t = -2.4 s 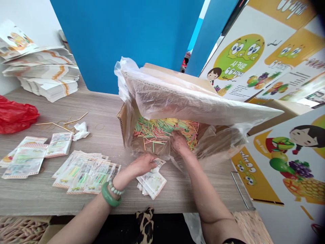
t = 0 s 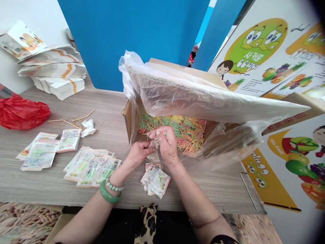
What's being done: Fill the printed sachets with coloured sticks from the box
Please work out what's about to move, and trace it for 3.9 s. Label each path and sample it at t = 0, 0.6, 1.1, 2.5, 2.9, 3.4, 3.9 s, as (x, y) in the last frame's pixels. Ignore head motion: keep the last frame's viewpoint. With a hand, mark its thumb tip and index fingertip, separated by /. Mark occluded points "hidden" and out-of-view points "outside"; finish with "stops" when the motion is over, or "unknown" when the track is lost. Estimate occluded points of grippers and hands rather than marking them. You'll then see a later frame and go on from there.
printed sachet: (154, 155) (154, 156) (154, 155) (118, 169) (113, 169) stops
printed sachet: hidden hidden hidden (155, 174) (158, 164) (151, 165) hidden
bunch of coloured sticks: (158, 138) (161, 141) (158, 145) hidden hidden hidden hidden
left hand: (158, 150)/(150, 153) (158, 151)/(154, 155) (157, 150)/(153, 155) (118, 164)/(121, 156) (152, 169)/(152, 165) (144, 155)/(145, 160) (142, 149)/(147, 150)
right hand: (160, 131)/(158, 133) (168, 130)/(167, 132) (159, 140)/(157, 141) (162, 175)/(159, 175) (160, 165)/(161, 169) (158, 144)/(159, 141) (148, 138)/(155, 130)

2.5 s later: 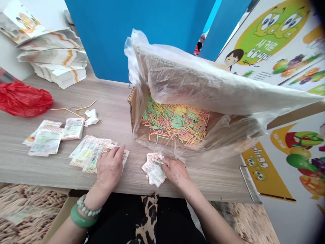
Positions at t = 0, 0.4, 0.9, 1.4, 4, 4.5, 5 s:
printed sachet: (156, 164) (160, 153) (153, 155) hidden (167, 133) (158, 128) (157, 133)
left hand: (121, 152)/(124, 146) (155, 158)/(155, 155) (147, 146)/(147, 150) (145, 139)/(149, 141) (168, 130)/(170, 131) (163, 123)/(160, 121) unknown
right hand: (164, 164)/(161, 165) (162, 155)/(163, 158) (160, 135)/(161, 133) (150, 129)/(157, 122) (159, 126)/(158, 128) (166, 123)/(164, 124) (169, 126)/(165, 126)

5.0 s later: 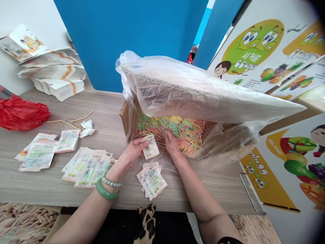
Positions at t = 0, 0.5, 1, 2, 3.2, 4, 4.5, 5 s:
printed sachet: (153, 143) (151, 148) (154, 152) (153, 156) (147, 153) (120, 176) (111, 171) (111, 171)
printed sachet: hidden hidden hidden hidden hidden (154, 176) (162, 168) (144, 155)
bunch of coloured sticks: (164, 135) (163, 137) (160, 136) (159, 142) hidden hidden hidden hidden
right hand: (164, 134)/(161, 135) (164, 134)/(162, 135) (165, 126)/(163, 129) (167, 134)/(164, 137) (153, 141)/(149, 140) (155, 179)/(160, 174) (162, 168)/(161, 171) (174, 136)/(171, 134)

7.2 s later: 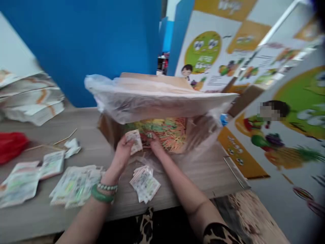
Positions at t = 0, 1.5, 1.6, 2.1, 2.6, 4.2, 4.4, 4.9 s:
printed sachet: (134, 142) (134, 156) (134, 156) (132, 150) (118, 159) (93, 187) stops
printed sachet: hidden hidden hidden hidden hidden (150, 172) (154, 161) (145, 168)
bunch of coloured sticks: (150, 136) (137, 141) (136, 144) hidden hidden hidden hidden hidden
left hand: (134, 141)/(133, 137) (140, 152)/(137, 154) (140, 152)/(138, 154) (132, 143)/(137, 143) (117, 160)/(121, 156) (139, 175)/(140, 168) (138, 167)/(137, 160) (142, 167)/(142, 175)
right hand: (141, 137)/(142, 136) (139, 132)/(139, 135) (137, 135)/(137, 138) (149, 130)/(149, 127) (121, 162)/(123, 166) (152, 167)/(154, 172) (152, 160)/(150, 159) (164, 158)/(157, 153)

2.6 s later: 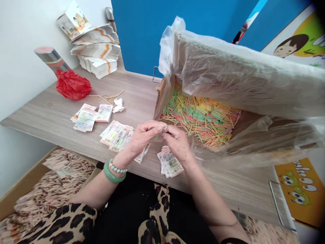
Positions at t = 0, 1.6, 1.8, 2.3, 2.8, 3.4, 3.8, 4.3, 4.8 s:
printed sachet: (164, 129) (137, 143) stops
printed sachet: hidden (183, 154) (191, 146) (181, 149) (182, 143) (182, 136) (182, 132) (186, 131) (174, 123)
bunch of coloured sticks: hidden hidden hidden hidden hidden hidden (191, 120) (187, 122) (183, 124)
left hand: (164, 129)/(167, 127) (169, 152)/(171, 146) (173, 145)/(172, 138) (178, 147)/(176, 153) (182, 142)/(186, 146) (179, 143)/(182, 149) (184, 131)/(184, 133) (186, 126)/(188, 129) (174, 119)/(174, 122)
right hand: (163, 133)/(163, 138) (186, 151)/(186, 157) (191, 144)/(187, 143) (198, 148)/(192, 140) (206, 140)/(200, 137) (207, 125)/(201, 123) (192, 119)/(190, 119) (181, 125)/(179, 119) (186, 123)/(185, 122)

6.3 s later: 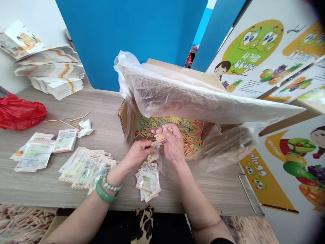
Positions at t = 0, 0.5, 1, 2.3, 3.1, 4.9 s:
printed sachet: (153, 152) (153, 153) (151, 153) (126, 168) (104, 176) (104, 176)
printed sachet: hidden hidden hidden (144, 179) (151, 176) (155, 161)
bunch of coloured sticks: (160, 136) (159, 138) (156, 142) hidden hidden hidden
left hand: (156, 149)/(150, 154) (156, 152)/(147, 154) (156, 149)/(150, 152) (134, 153)/(136, 154) (142, 170)/(143, 171) (149, 159)/(152, 163)
right hand: (165, 129)/(164, 128) (164, 129)/(162, 130) (158, 134)/(156, 136) (148, 167)/(148, 170) (161, 174)/(156, 165) (166, 129)/(163, 127)

